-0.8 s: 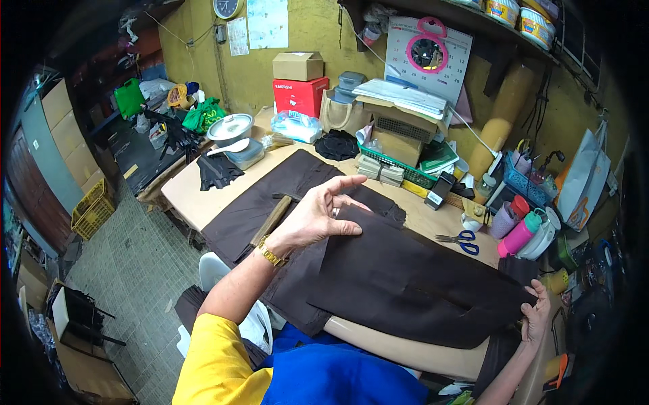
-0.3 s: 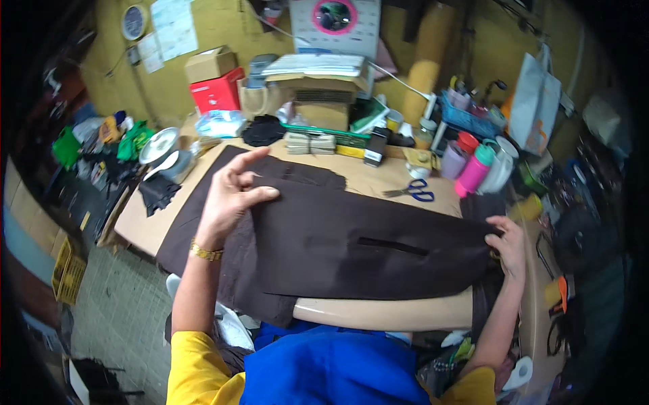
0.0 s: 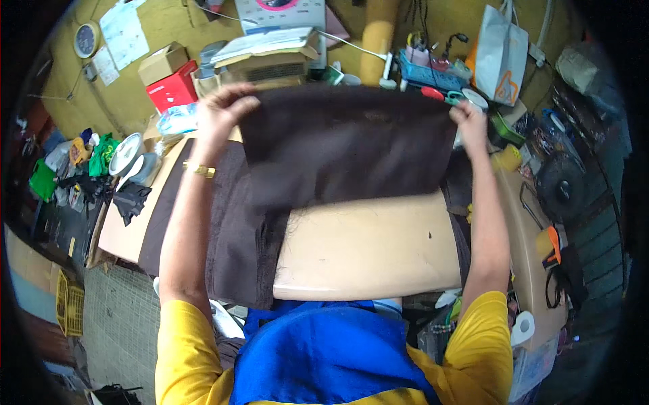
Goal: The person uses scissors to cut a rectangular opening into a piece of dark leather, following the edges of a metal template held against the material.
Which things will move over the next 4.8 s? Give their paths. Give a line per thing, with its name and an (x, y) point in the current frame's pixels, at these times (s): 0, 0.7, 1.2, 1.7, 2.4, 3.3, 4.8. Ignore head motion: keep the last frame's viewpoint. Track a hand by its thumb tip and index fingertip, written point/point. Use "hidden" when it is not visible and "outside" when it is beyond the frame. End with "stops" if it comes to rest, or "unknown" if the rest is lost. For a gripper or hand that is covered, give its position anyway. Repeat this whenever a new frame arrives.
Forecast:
dark brown fabric panel with a slit: (350, 142) (376, 245) (373, 230) (382, 227) (377, 235) (461, 201) (463, 236)
yellow-handled pliers: hidden (480, 211) (480, 211) (480, 211) (480, 211) (490, 198) (470, 212)
left hand: (255, 110)/(254, 98) (286, 265)/(285, 258) (299, 211)/(301, 194) (360, 247)/(358, 214) (369, 223)/(372, 202) (481, 179)/(482, 156) (457, 226)/(454, 192)
right hand: (452, 117)/(450, 114) (467, 260)/(468, 256) (446, 206)/(447, 199) (341, 246)/(350, 213) (397, 225)/(410, 203) (491, 211)/(496, 192) (477, 227)/(478, 205)

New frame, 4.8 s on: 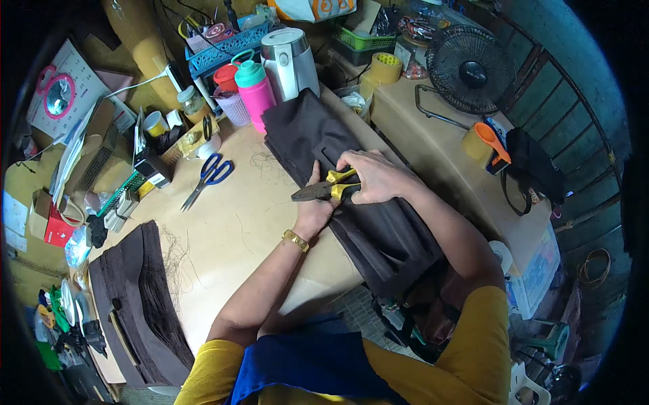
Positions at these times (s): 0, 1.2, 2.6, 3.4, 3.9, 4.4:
yellow-handled pliers: (330, 188) (342, 194) (347, 179) stops
left hand: (339, 198)/(315, 161) (307, 145)/(303, 127) (352, 187)/(335, 165) (348, 194)/(339, 167) unknown
right hand: (357, 194)/(345, 166) (367, 198)/(352, 177) (387, 238)/(395, 203) (324, 150)/(328, 127) unknown

